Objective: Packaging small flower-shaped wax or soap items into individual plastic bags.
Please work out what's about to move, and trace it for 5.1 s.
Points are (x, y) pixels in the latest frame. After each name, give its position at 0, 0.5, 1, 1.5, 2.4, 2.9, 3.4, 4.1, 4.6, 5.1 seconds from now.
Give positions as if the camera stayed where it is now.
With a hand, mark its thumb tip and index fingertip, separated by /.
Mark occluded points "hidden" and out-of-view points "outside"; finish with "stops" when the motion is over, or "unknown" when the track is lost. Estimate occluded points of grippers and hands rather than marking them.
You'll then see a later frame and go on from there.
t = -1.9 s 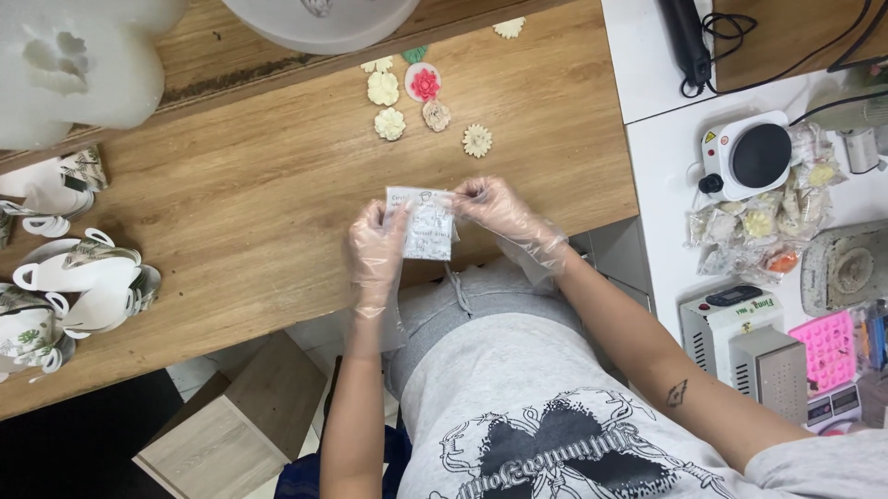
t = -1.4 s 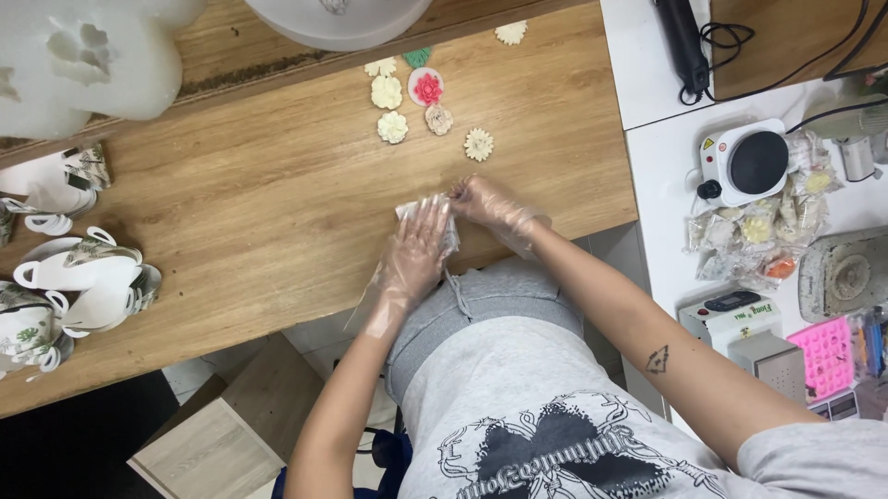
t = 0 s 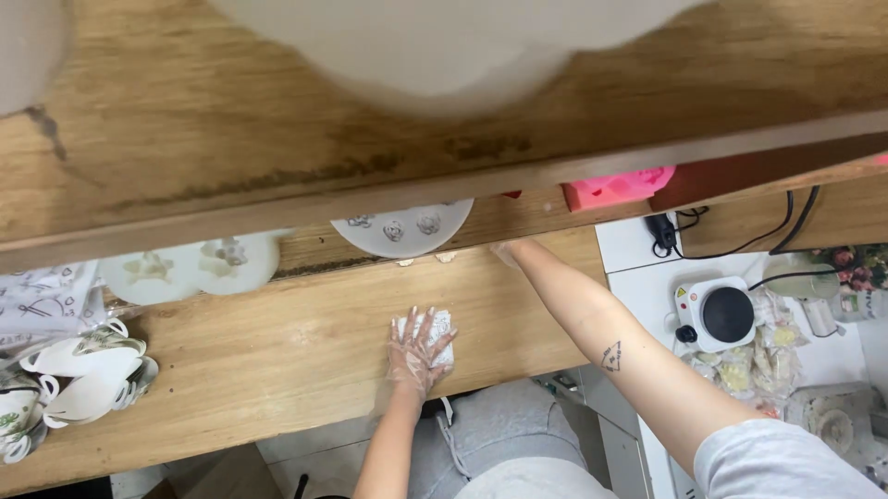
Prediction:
beige wax flower: (445, 256) (445, 256) (440, 251) (446, 240) (457, 223) (449, 223) stops
printed plastic bag: (735, 371) (735, 371) (735, 371) (735, 371) (735, 371) (735, 371) (735, 371) hidden hidden (746, 341)
pale yellow ruffled wax flower: (735, 376) (735, 376) (735, 376) (735, 376) (735, 376) (735, 376) (735, 376) hidden hidden (739, 334)
left hand: (447, 369)/(454, 329) (446, 369)/(453, 330) (442, 367)/(451, 328) (445, 369)/(452, 330) (451, 374)/(461, 329) (478, 381)/(479, 330) (516, 381)/(511, 325) (500, 376)/(491, 333) (488, 373)/(474, 328) (490, 361)/(470, 313)
right hand: (463, 213)/(475, 204) (467, 230)/(480, 219) (427, 271)/(452, 242) (459, 236)/(472, 240) (454, 234)/(486, 221) (569, 340)/(591, 333) (706, 425)/(720, 406) (726, 370)/(751, 390) (754, 385)/(746, 392) (749, 353)/(736, 335)

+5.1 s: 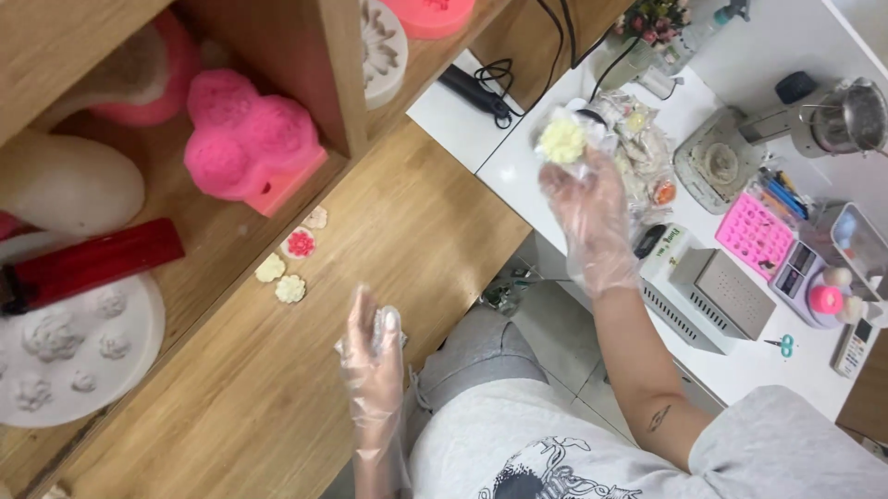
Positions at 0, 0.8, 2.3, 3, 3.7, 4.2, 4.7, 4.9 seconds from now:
printed plastic bag: (572, 141) (307, 368) (298, 478) (294, 473) (298, 433) (267, 392) (296, 385) (300, 392)
pale yellow ruffled wax flower: (562, 140) hidden hidden hidden (293, 449) (270, 424) (298, 408) (299, 415)
left hand: (390, 318)/(349, 292) (233, 387)/(260, 310) (303, 469)/(258, 386) (286, 441)/(270, 394) (260, 446)/(320, 370) (262, 397)/(266, 367) (265, 396)/(276, 378) (257, 404)/(278, 377)
right hand: (585, 148)/(575, 138) (348, 377)/(333, 339) (308, 428)/(270, 439) (345, 466)/(287, 465) (327, 404)/(334, 388) (288, 350)/(289, 349) (339, 357)/(328, 348) (338, 366)/(330, 362)

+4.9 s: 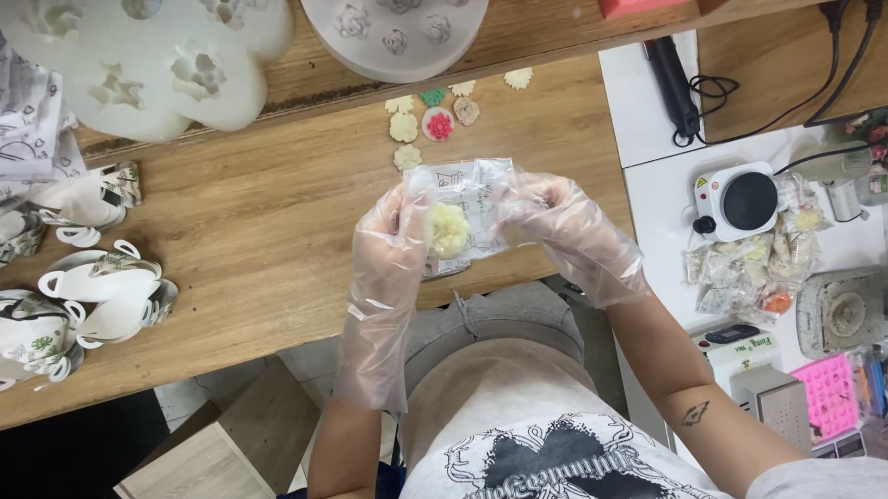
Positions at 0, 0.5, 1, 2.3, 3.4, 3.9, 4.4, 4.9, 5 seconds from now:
printed plastic bag: (461, 211) (482, 218) (445, 194) (387, 232) (410, 174) (400, 181) (445, 222) (458, 245) (459, 268)
pale yellow ruffled wax flower: (448, 229) (466, 238) (492, 185) hidden hidden hidden hidden (488, 75) (488, 75)
left hand: (422, 195)/(443, 189) (447, 201)/(453, 192) (407, 190)/(419, 193) (330, 247)/(355, 245) (373, 191)/(383, 188) (361, 200)/(368, 192) (429, 239)/(415, 202) (438, 246)/(439, 234) (430, 245)/(430, 235)
right hand: (507, 211)/(493, 206) (491, 239)/(463, 205) (503, 188)/(487, 187) (511, 66)/(516, 68) (423, 207)/(420, 198) (416, 221)/(412, 215) (469, 236)/(473, 224) (473, 251)/(458, 210) (471, 242)/(465, 228)

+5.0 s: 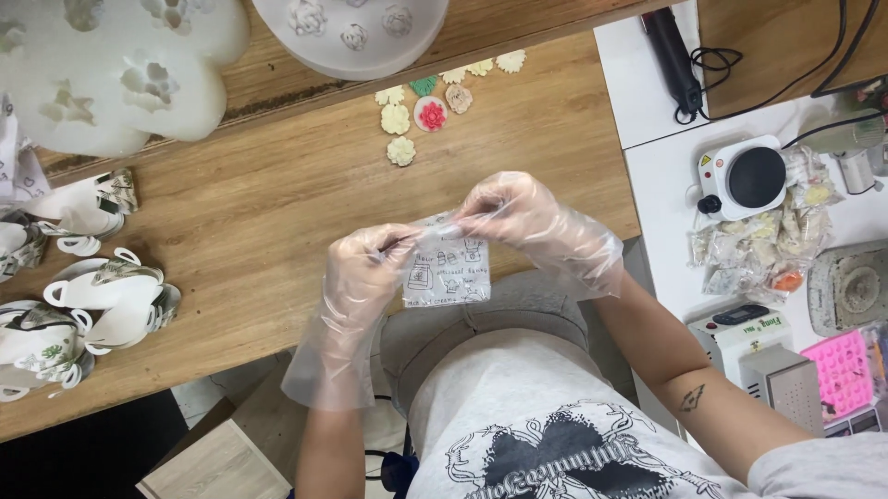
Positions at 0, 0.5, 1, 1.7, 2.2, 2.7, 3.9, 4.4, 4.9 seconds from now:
printed plastic bag: (447, 263) (462, 229) (436, 233) (422, 241) stops
printed plastic bag: hidden hidden hidden (828, 183) (828, 183) (812, 198) (518, 208) (408, 216) (415, 212)
small round yellow wax flower: hidden hidden hidden (837, 182) (837, 182) (817, 199) hidden hidden hidden
left hand: (419, 242)/(419, 231) (373, 219)/(349, 203) (429, 235)/(408, 204) (484, 253)/(470, 213) (470, 257)/(464, 220) (451, 259)/(448, 219) (473, 202)/(499, 156) (383, 224)/(390, 159) (357, 222)/(382, 181)
right hand: (462, 236)/(455, 222) (478, 217)/(477, 211) (443, 222)/(449, 223) (597, 205)/(590, 213) (816, 261)/(803, 260) (801, 216)/(845, 184) (523, 260)/(533, 212) (423, 258)/(431, 221) (451, 236)/(462, 221)

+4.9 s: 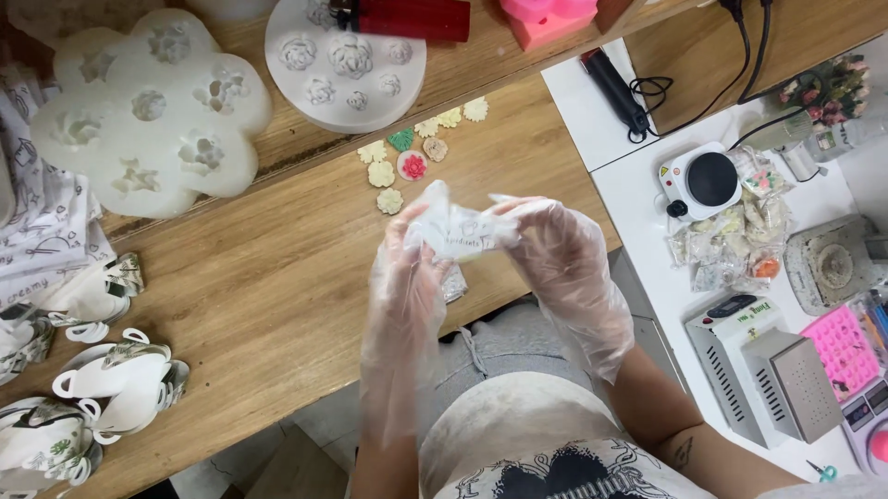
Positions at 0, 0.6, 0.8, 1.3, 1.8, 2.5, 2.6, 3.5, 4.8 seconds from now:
printed plastic bag: (458, 229) (478, 229) (471, 224) (447, 257) (458, 289) (454, 299) (455, 298) (465, 305) (459, 304)
small round yellow wax flower: hidden (496, 253) (482, 255) (445, 296) (441, 317) (438, 323) stops
left hand: (415, 241)/(426, 206) (407, 232)/(414, 222) (456, 259)/(460, 239) (449, 263)/(435, 244) (456, 276)/(457, 261) (448, 291)/(440, 271) (444, 296)/(439, 277) (451, 299)/(451, 276) (455, 297)/(452, 280)
right hand: (501, 240)/(510, 224) (533, 210)/(536, 219) (534, 217)/(538, 228) (536, 243)/(514, 210) (502, 250)/(502, 231) (515, 256)/(506, 207) (514, 270)/(508, 230) (529, 268)/(523, 215) (532, 275)/(532, 252)

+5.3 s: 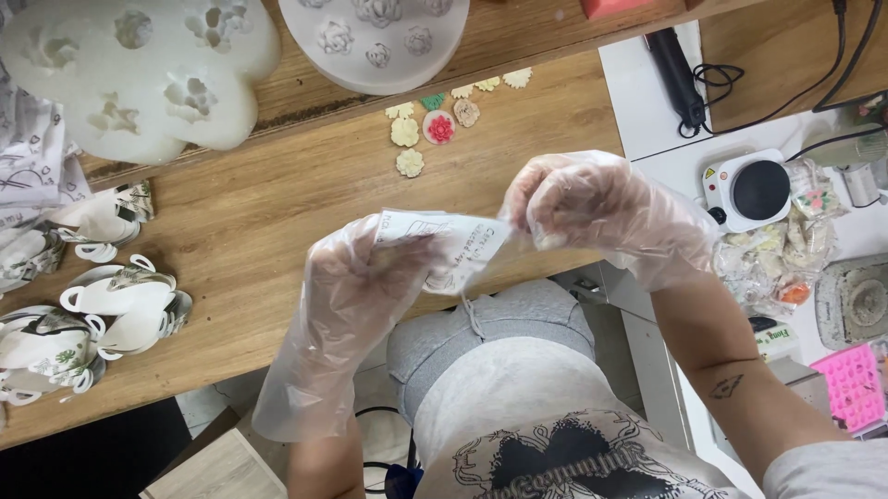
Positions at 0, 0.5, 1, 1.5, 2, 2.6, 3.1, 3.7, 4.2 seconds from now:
printed plastic bag: (444, 247) (408, 217) (402, 222) (397, 211) (389, 208) (414, 216) (393, 200) (414, 220) (406, 208)
left hand: (436, 252)/(438, 225) (401, 213)/(402, 198) (406, 214)/(404, 201) (392, 196)/(388, 192) (386, 194)/(386, 187) (367, 188)/(382, 196) (348, 182)/(360, 187) (368, 191)/(379, 202) (357, 186)/(360, 196)
right hand: (544, 251)/(543, 237) (507, 174)/(431, 184) (491, 191)/(442, 172) (449, 223)/(463, 203) (472, 197)/(450, 172) (467, 197)/(478, 201) (476, 170)/(473, 146) (459, 192)/(447, 181) (465, 161)/(466, 172)

